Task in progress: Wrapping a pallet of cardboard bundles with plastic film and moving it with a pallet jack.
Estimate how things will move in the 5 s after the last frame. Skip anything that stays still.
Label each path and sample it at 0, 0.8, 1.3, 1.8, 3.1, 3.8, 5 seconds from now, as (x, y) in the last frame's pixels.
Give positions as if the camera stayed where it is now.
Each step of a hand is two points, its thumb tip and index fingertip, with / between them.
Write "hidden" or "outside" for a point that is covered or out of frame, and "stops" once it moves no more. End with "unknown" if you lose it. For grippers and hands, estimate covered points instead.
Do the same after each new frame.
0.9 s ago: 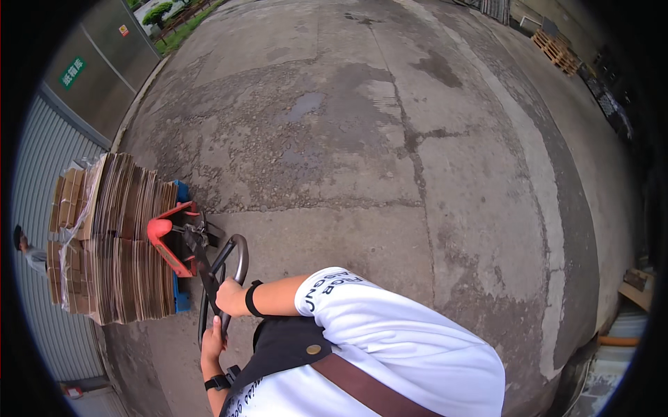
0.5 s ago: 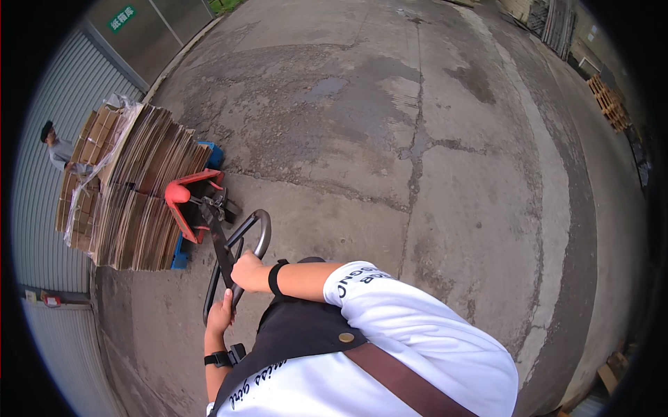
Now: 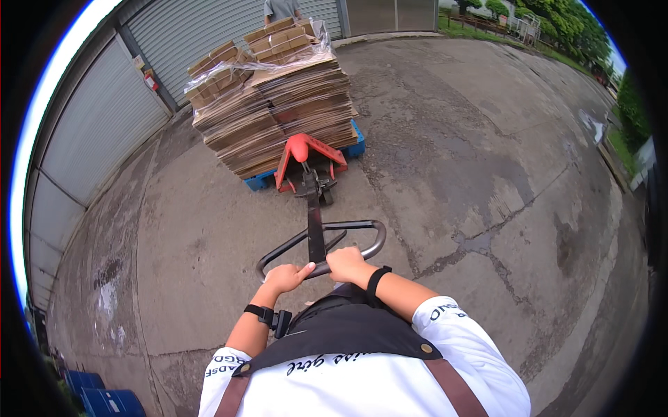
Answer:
red pallet jack: (309, 172) outside outside hidden hidden hidden hidden
blue pallet of film-wrapped cardboard bundles: (273, 104) outside outside hidden hidden hidden hidden
left hand: (313, 265)/(298, 282) outside/(432, 416) outside unknown
right hand: (335, 274)/(338, 268) (455, 414)/(460, 407) outside unknown

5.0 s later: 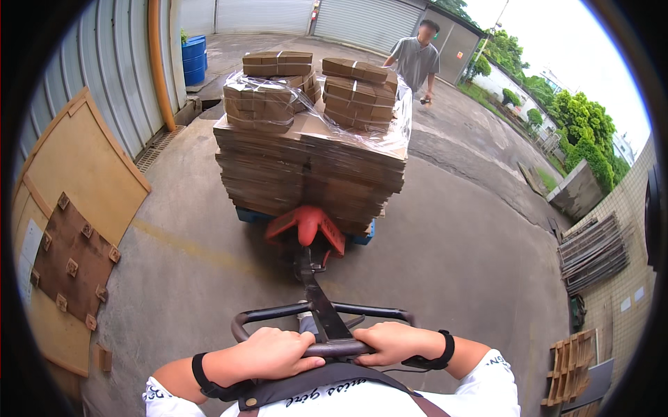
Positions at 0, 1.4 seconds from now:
red pallet jack: (306, 238) outside

